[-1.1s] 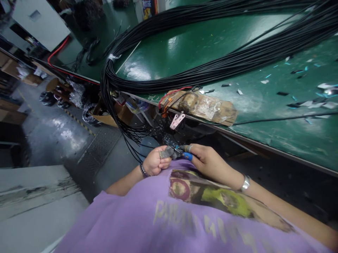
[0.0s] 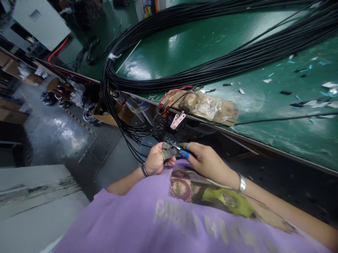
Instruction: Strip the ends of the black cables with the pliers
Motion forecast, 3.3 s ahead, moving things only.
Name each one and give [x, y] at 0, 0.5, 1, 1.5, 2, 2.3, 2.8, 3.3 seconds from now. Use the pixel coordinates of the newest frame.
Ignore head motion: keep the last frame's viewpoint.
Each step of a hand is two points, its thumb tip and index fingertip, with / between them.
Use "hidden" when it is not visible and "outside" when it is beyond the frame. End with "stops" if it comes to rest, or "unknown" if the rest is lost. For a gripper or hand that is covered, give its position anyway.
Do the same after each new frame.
left hand: [178, 149]/[169, 152] [181, 151]/[171, 152] [181, 153]/[171, 153] [178, 150]/[171, 151] [178, 151]/[174, 154] [177, 152]/[173, 155] [185, 159]/[176, 160] [184, 165]/[177, 159]
right hand: [183, 152]/[179, 155] [182, 153]/[181, 159] [182, 152]/[183, 160] [184, 148]/[183, 150] [182, 147]/[182, 149] [180, 150]/[181, 152] [182, 150]/[182, 152] [186, 155]/[182, 159]

